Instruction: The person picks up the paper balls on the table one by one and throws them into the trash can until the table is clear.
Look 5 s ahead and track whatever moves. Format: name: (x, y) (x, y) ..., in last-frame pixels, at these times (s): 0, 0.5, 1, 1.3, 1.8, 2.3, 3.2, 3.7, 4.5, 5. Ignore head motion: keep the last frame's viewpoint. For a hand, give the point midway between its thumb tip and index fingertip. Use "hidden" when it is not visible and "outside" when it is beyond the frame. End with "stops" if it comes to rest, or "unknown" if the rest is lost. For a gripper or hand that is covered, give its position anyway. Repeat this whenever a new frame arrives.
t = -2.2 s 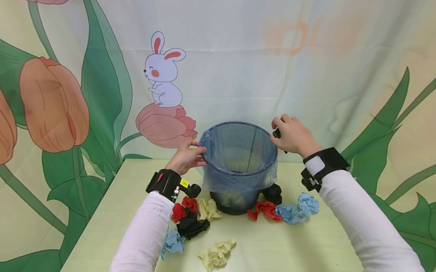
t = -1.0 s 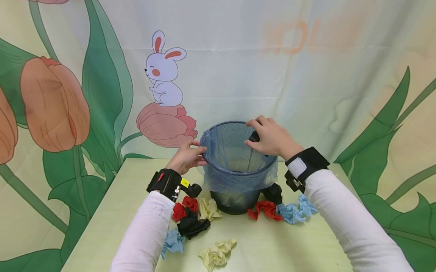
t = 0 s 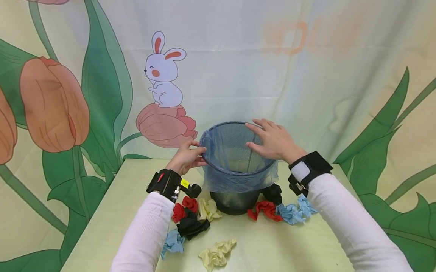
red paper ball: (264, 211) (264, 211) (264, 211) (264, 211) (264, 211) (264, 211) (257, 214) (256, 220) (258, 219) (263, 210)
right hand: (239, 135) (254, 134) (266, 137) (269, 144) (266, 166) (256, 183) (245, 204) (244, 208) (248, 210) (251, 199)

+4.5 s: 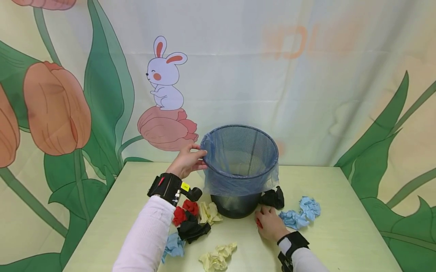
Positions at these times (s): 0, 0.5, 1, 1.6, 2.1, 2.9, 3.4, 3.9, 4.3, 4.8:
red paper ball: (260, 222) (264, 213) (271, 203) (279, 191) (284, 179) (286, 159) (284, 145) (279, 138) (272, 136) (260, 138)
right hand: (249, 213) (252, 202) (260, 195) (267, 184) (271, 174) (272, 157) (271, 145) (266, 138) (259, 136) (248, 139)

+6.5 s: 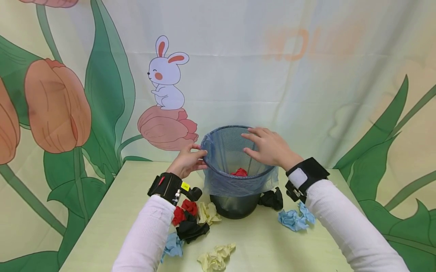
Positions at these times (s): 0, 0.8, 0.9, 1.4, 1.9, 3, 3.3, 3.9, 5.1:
light blue paper ball: (292, 221) (292, 221) (292, 221) (292, 221) (292, 221) (284, 220) stops
right hand: (236, 142) (257, 141) (259, 141) (268, 149) (266, 169) (266, 211) stops

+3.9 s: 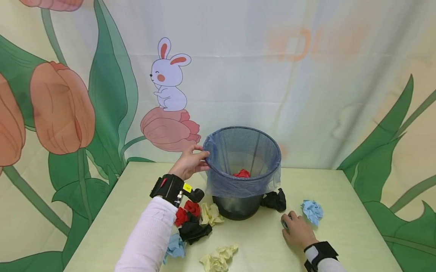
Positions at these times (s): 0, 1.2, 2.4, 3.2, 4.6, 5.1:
light blue paper ball: (285, 224) (285, 224) (288, 194) (288, 174) (283, 140) (267, 140)
right hand: (270, 216) (271, 213) (275, 187) (276, 169) (270, 139) (255, 140)

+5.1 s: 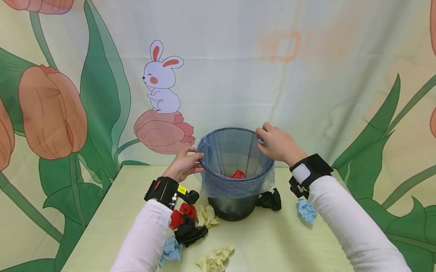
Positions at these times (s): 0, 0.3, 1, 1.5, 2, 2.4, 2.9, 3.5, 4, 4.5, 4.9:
light blue paper ball: (261, 141) (255, 141) (249, 144) (247, 152) (241, 177) stops
right hand: (249, 141) (243, 142) (236, 144) (232, 143) (234, 143) (247, 137) (262, 138) (265, 154) (260, 177) (255, 188) (253, 193)

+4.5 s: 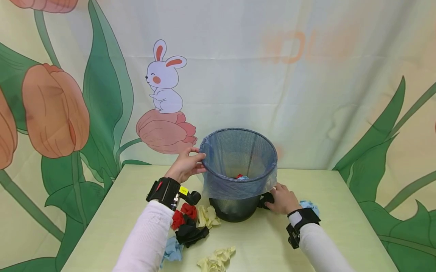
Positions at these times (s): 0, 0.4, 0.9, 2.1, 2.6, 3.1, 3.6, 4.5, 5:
black paper ball: (267, 200) (266, 202) (264, 206) (266, 216) (269, 208) (272, 194) (277, 183) (284, 166) (286, 155)
right hand: (257, 189) (254, 194) (252, 198) (256, 207) (260, 199) (262, 187) (266, 177) (273, 162) (275, 152)

